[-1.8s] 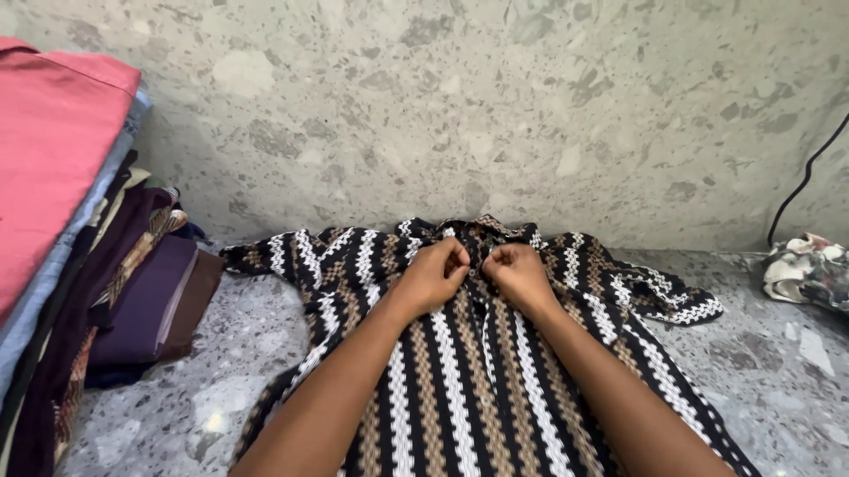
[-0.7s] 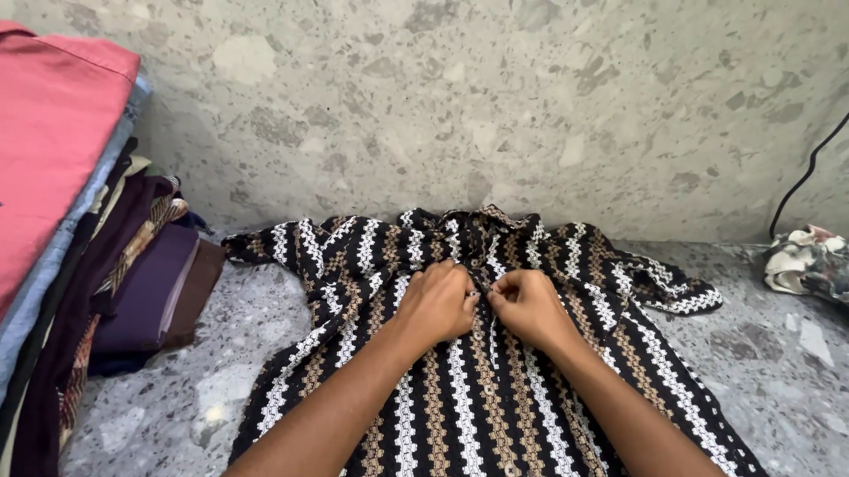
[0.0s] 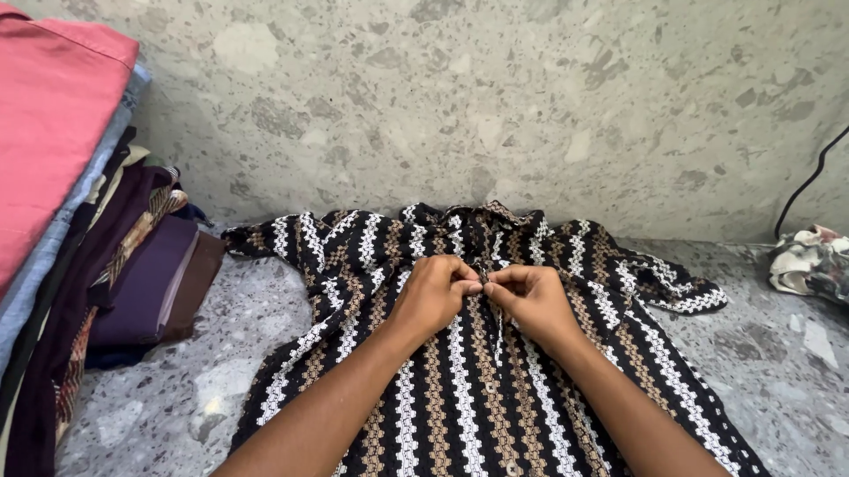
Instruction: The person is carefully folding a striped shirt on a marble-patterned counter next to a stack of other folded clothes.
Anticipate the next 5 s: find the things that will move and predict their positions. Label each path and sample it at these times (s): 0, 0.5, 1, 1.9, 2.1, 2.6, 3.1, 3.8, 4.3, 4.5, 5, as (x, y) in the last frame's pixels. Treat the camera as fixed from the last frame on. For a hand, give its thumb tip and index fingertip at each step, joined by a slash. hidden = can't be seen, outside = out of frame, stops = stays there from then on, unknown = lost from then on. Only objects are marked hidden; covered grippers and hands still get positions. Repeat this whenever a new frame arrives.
left hand: (478, 284)/(474, 283) (477, 286)/(475, 285) (467, 280)/(469, 286) (462, 287)/(467, 294) (459, 290)/(455, 301) (461, 262)/(454, 257) (467, 285)/(462, 265) (470, 299)/(467, 299) (474, 291)/(472, 293) (472, 286)/(471, 290) (473, 282)/(472, 286)
right hand: (488, 286)/(484, 282) (490, 286)/(484, 283) (473, 291)/(473, 288) (468, 293)/(476, 295) (476, 283)/(476, 288) (481, 263)/(474, 270) (479, 313)/(491, 293) (490, 296)/(494, 297) (484, 293)/(486, 286) (485, 290)/(481, 287) (478, 291)/(481, 292)

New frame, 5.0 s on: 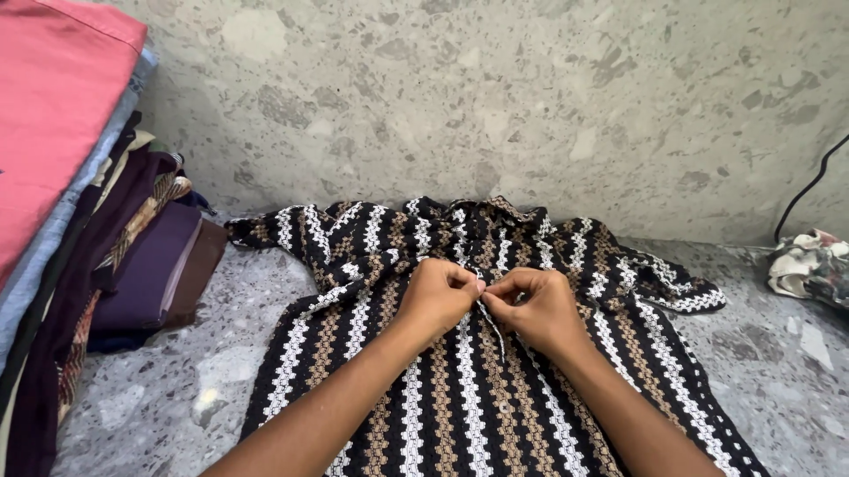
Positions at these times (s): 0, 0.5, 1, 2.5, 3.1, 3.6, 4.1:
left hand: (481, 285)/(480, 289) (479, 287)/(475, 280) (475, 286)/(471, 278) (483, 308)/(474, 300) (487, 303)/(480, 295) (492, 310)/(486, 304) (480, 295)/(483, 300)
right hand: (487, 295)/(489, 297) (491, 291)/(489, 296) (489, 284)/(487, 286) (506, 311)/(519, 288) (510, 297)/(515, 299) (506, 302)/(508, 305) (504, 297)/(496, 295)

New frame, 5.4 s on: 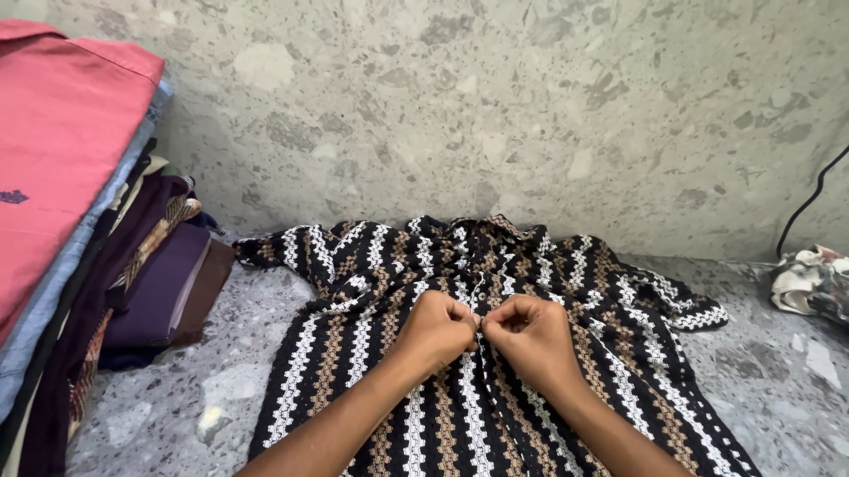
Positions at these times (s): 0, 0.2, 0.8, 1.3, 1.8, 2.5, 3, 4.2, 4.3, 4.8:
black, white and brown striped shirt: (483, 347) (487, 348) (486, 335) (484, 326) (483, 319) (479, 322) (474, 322) (477, 330) (481, 332) (489, 342)
left hand: (475, 318)/(478, 335) (479, 326)/(479, 337) (476, 301)/(471, 292) (484, 332)/(477, 317) (485, 337)/(476, 330) (479, 327)/(476, 328) (474, 316)/(473, 323) (471, 312)/(467, 331) (473, 316)/(466, 321) (483, 353)/(471, 362)
right hand: (488, 324)/(489, 326) (486, 324)/(487, 327) (500, 291)/(497, 302) (495, 339)/(509, 318) (505, 326)/(518, 331) (496, 325)/(497, 321) (493, 318)/(482, 320) (487, 317)/(482, 317) (490, 323)/(487, 322) (505, 354)/(502, 354)

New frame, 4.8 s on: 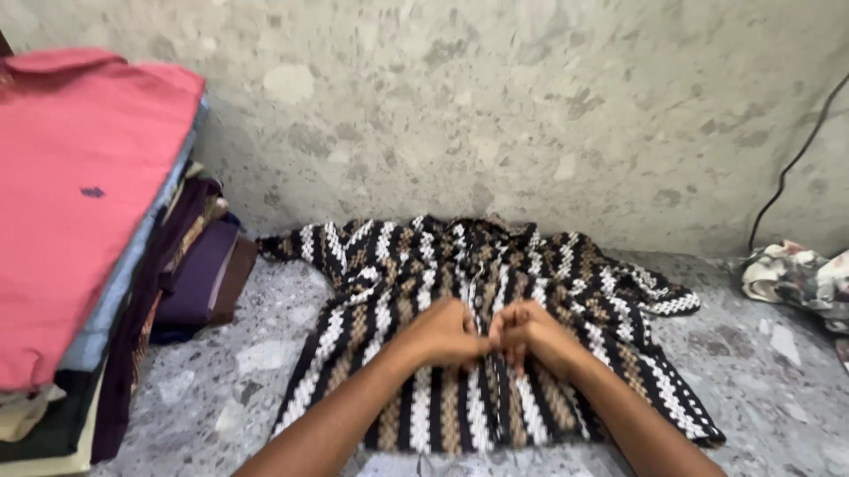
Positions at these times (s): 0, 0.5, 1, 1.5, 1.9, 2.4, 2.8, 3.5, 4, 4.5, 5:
black, white and brown striped shirt: (486, 334) (477, 354) (484, 350) (473, 354) (477, 339) (475, 343) (476, 347) (476, 345) (475, 352) (475, 357) (470, 350)
left hand: (480, 343)/(469, 353) (423, 285)/(414, 289) (397, 306)/(378, 269) (430, 278)/(435, 265) (456, 243)/(442, 244) (472, 267)/(469, 254) (456, 249)/(462, 250) (445, 213)/(434, 222) (406, 263)/(394, 247) (404, 247)/(383, 238) (386, 223)/(374, 219)
right hand: (500, 345)/(497, 345) (553, 279)/(557, 281) (557, 308)/(578, 280) (522, 282)/(515, 263) (489, 271)/(501, 259) (497, 256)/(494, 252) (480, 275)/(490, 257) (538, 257)/(531, 245) (590, 293)/(586, 277) (601, 290)/(621, 280) (651, 286)/(665, 289)

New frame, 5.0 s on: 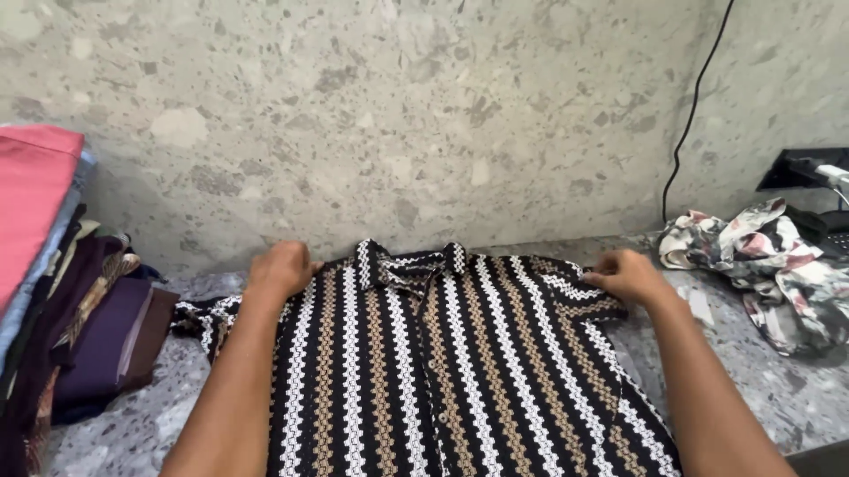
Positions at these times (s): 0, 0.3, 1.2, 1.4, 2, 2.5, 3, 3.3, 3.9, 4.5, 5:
black, white and brown striped shirt: (432, 372) (420, 368) (406, 370) (404, 368) (419, 367) (423, 370) (460, 367) (463, 354) (456, 355) (439, 361) (452, 362)
left hand: (319, 258)/(307, 256) (436, 220)/(431, 218) (530, 275)/(523, 268) (527, 273)/(521, 267) (536, 277)/(515, 247) (538, 279)/(518, 250) (261, 274)/(239, 274) (219, 312)/(173, 308) (190, 322)/(168, 338) (246, 336)/(203, 306) (235, 362)/(201, 311)
right hand: (595, 278)/(608, 279) (597, 274)/(618, 301) (655, 256)/(653, 264) (649, 270)/(654, 273) (661, 268)/(667, 255) (558, 275)/(585, 253) (547, 262)/(553, 244) (304, 273)/(303, 264) (289, 286)/(306, 254) (317, 269)/(339, 274) (320, 283)/(348, 252)

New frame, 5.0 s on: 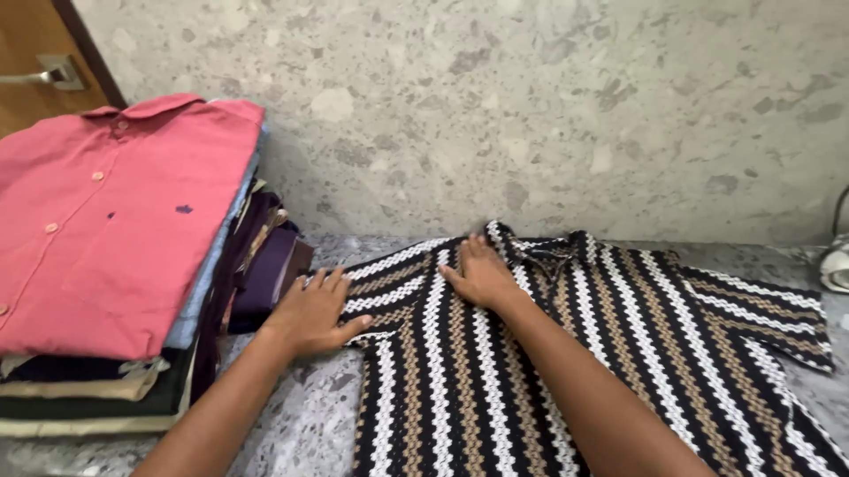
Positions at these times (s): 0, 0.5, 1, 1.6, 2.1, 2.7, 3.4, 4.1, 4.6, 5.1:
black, white and brown striped shirt: (568, 363) (557, 358) (559, 355) (554, 357) (558, 362) (495, 368) (419, 359) (594, 237) (533, 345) (546, 355)
left hand: (372, 320)/(348, 272) (517, 211)/(509, 218) (515, 228)/(520, 208) (505, 236)/(508, 213) (525, 218)/(532, 213) (502, 324)/(506, 326) (377, 358)/(375, 353) (409, 190)/(409, 188) (363, 368)/(352, 350) (501, 262)/(486, 251)
right hand: (445, 262)/(473, 235) (639, 264)/(649, 251) (653, 262)/(655, 249) (643, 244)/(652, 239) (679, 254)/(682, 246) (573, 255)/(565, 256) (452, 276)/(423, 257) (710, 83)/(709, 50) (538, 225)/(547, 223) (628, 293)/(622, 287)

